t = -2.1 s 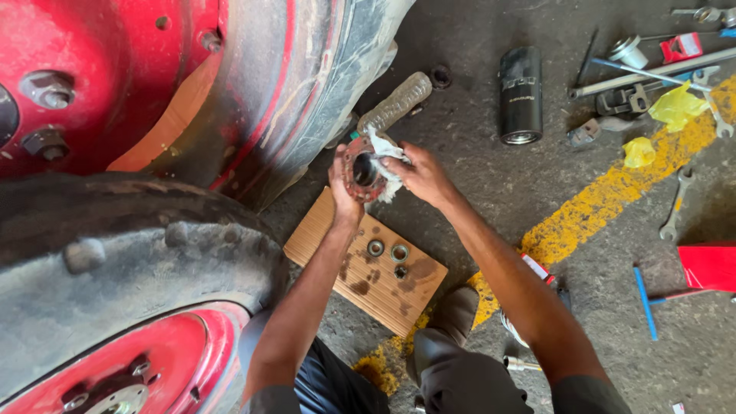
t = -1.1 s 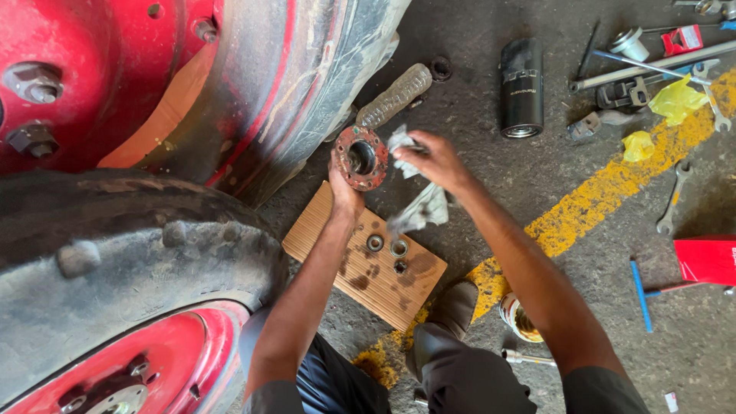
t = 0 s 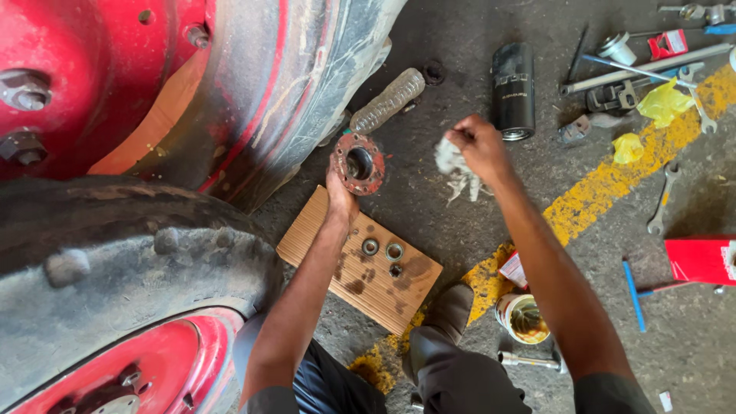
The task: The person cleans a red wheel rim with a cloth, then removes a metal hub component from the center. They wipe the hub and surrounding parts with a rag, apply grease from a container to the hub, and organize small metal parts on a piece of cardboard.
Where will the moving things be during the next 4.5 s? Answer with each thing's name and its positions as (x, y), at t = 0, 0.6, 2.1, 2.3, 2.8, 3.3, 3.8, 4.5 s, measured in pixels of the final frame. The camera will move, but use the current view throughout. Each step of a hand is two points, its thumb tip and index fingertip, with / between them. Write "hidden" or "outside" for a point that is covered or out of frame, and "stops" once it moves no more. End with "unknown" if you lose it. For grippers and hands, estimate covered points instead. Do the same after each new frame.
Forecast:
red metal hub cap: (359, 163) (370, 171) (363, 160) (363, 160) (366, 163) (368, 162) (365, 161) (374, 167)
dirty white rag: (457, 167) (377, 209) (402, 149) (408, 133) (404, 143) (379, 118) (440, 122) (420, 158)
left hand: (332, 153)/(350, 146) (351, 146)/(373, 163) (338, 150)/(351, 138) (340, 149)/(355, 140) (340, 148)/(358, 140) (348, 148)/(366, 145) (342, 150)/(361, 144) (357, 155)/(371, 152)
right hand: (449, 132)/(450, 129) (380, 187)/(374, 181) (414, 140)/(408, 131) (408, 121)/(403, 117) (410, 128)/(413, 128) (390, 120)/(388, 107) (469, 98)/(461, 93) (420, 128)/(420, 130)

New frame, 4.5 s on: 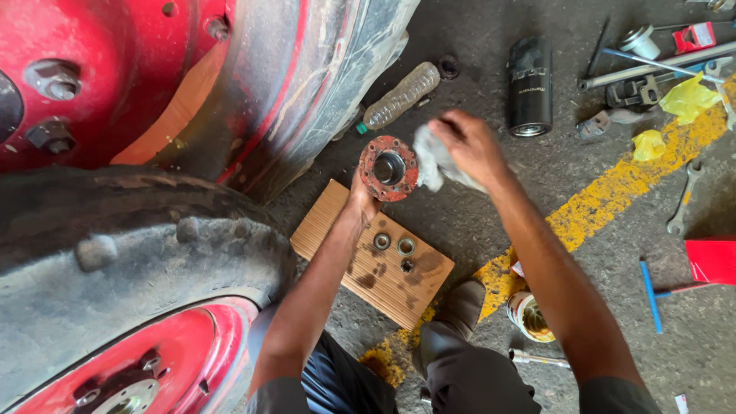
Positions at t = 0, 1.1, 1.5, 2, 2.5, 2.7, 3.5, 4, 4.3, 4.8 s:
red metal hub cap: (388, 169) (381, 172) (378, 181) (383, 178) (386, 175) (383, 173) (398, 180) stops
dirty white rag: (435, 160) (394, 117) (393, 187) (408, 195) (417, 171) (426, 135) (419, 165) (435, 185) (410, 207) (420, 155)
left hand: (371, 157)/(385, 154) (362, 153)/(382, 166) (361, 156)/(376, 165) (364, 156)/(375, 164) (363, 160)/(377, 159) (366, 160)/(379, 158) (383, 165)/(396, 166) (383, 169)/(396, 171) (382, 166)/(396, 164) (376, 165)/(389, 162)
right hand: (435, 129)/(435, 131) (382, 140)/(380, 140) (374, 152)/(374, 151) (381, 141)/(380, 141) (427, 140)/(417, 134) (444, 126)/(438, 114) (407, 146)/(409, 145) (404, 155)/(400, 147) (397, 152)/(399, 150) (426, 124)/(424, 127)

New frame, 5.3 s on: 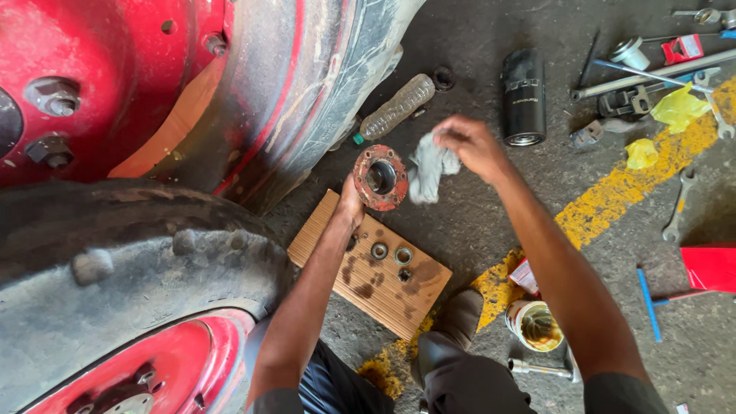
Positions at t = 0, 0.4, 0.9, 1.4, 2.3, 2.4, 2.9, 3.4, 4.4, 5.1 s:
red metal hub cap: (381, 177) (374, 184) (381, 183) (416, 179) (388, 177) (397, 172) (421, 185) (418, 191) (405, 182) (393, 179)
dirty white rag: (431, 167) (397, 163) (407, 168) (434, 176) (418, 172) (427, 167) (529, 195) (526, 200) stops
white grease tub: (536, 325) (536, 325) (536, 325) (536, 325) (536, 325) (536, 325) (536, 325) (568, 304) (447, 196) (447, 190)
left hand: (362, 165)/(377, 163) (364, 163)/(378, 170) (368, 161)/(376, 171) (409, 178)/(409, 164) (379, 166)/(386, 158) (387, 170)/(391, 159) (413, 176)/(412, 167) (407, 180)/(409, 172) (387, 166)/(398, 166) (369, 164)/(384, 158)
right hand: (436, 140)/(431, 135) (398, 200)/(385, 189) (410, 214)/(409, 215) (453, 191)/(448, 179) (406, 211)/(413, 215) (426, 188)/(423, 186) (555, 170)/(576, 148) (574, 301)/(576, 292) (429, 224)/(433, 198) (427, 195)/(429, 194)

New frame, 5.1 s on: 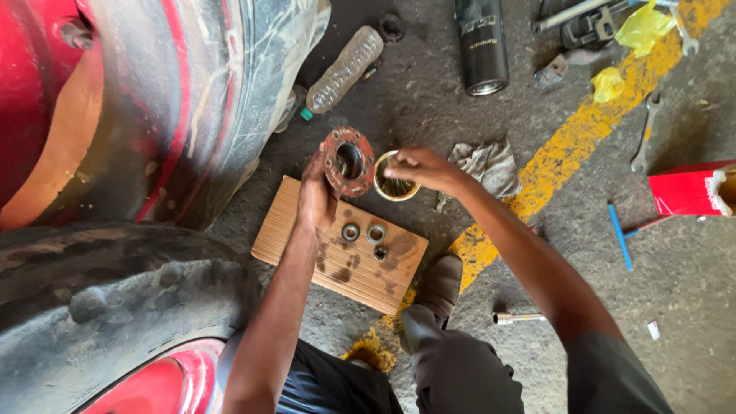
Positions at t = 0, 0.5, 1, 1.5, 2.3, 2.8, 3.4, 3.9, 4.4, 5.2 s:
red metal hub cap: (348, 162) (356, 176) (342, 165) (350, 157) (368, 162) (342, 155) (359, 168) (353, 167) (350, 156) (362, 171)
left hand: (319, 150)/(336, 141) (337, 160)/(359, 156) (321, 158)/(342, 155) (328, 149)/(340, 137) (371, 171)/(366, 148) (337, 144)/(332, 129) (334, 157)/(346, 148) (341, 156)/(346, 150) (327, 148)/(338, 136) (345, 168)/(365, 172)
right hand: (388, 174)/(391, 172) (376, 212)/(350, 184) (379, 199)/(384, 181) (401, 196)/(397, 180) (383, 162)/(375, 164) (389, 145)/(388, 141) (382, 200)/(388, 196) (352, 197)/(344, 174) (388, 200)/(392, 171) (373, 216)/(365, 180)

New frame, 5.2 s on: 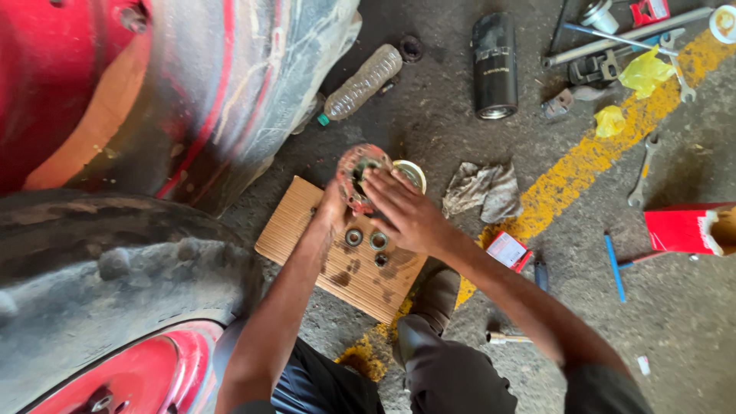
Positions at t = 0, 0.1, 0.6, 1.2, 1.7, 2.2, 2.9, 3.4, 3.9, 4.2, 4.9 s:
red metal hub cap: (362, 177) (365, 181) (365, 180) (369, 168) (355, 181) (371, 170) (357, 189) (368, 181) (355, 180) (360, 196) (361, 192)
left hand: (345, 173)/(364, 178) (348, 174)/(364, 181) (354, 165)/(366, 170) (366, 168)/(361, 152) (339, 171)/(357, 172) (353, 162)/(362, 152) (341, 179)/(355, 183) (357, 166)/(363, 157) (340, 172)/(355, 179) (351, 175)/(368, 182) (345, 174)/(362, 175)
right hand: (371, 221)/(366, 183) (379, 212)/(364, 189) (368, 212)/(376, 175) (383, 183)/(387, 181) (394, 197)/(368, 172) (382, 211)/(376, 167) (407, 200)/(380, 213) (368, 228)/(358, 225) (404, 209)/(398, 214) (412, 207)/(400, 218) (422, 209)/(399, 212)

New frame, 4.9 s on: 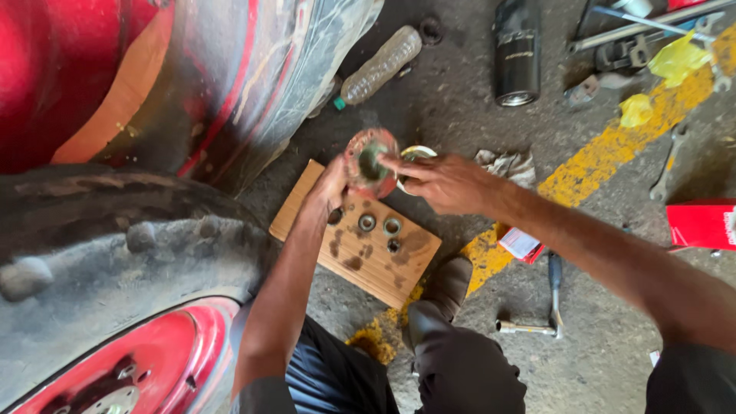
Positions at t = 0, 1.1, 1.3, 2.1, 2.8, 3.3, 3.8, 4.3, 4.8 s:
red metal hub cap: (371, 162) (359, 247) stops
white grease tub: (417, 163) (417, 163) (417, 163) (370, 213) (352, 107) (394, 112) (459, 130) (483, 170) (464, 146)
left hand: (356, 143)/(373, 146) (377, 237)/(379, 238) (377, 215)/(377, 217) (414, 199)/(418, 182) (389, 158)/(342, 116) (397, 171)/(371, 127) (414, 183)/(387, 136) (412, 168)/(404, 161) (398, 148)/(393, 143)
right hand: (432, 184)/(408, 185) (450, 210)/(446, 205) (459, 202)/(458, 197) (452, 208)/(455, 210) (454, 144)/(421, 146) (449, 144)/(409, 137) (472, 138)/(427, 124) (524, 158)/(485, 145) (482, 157)/(456, 162)

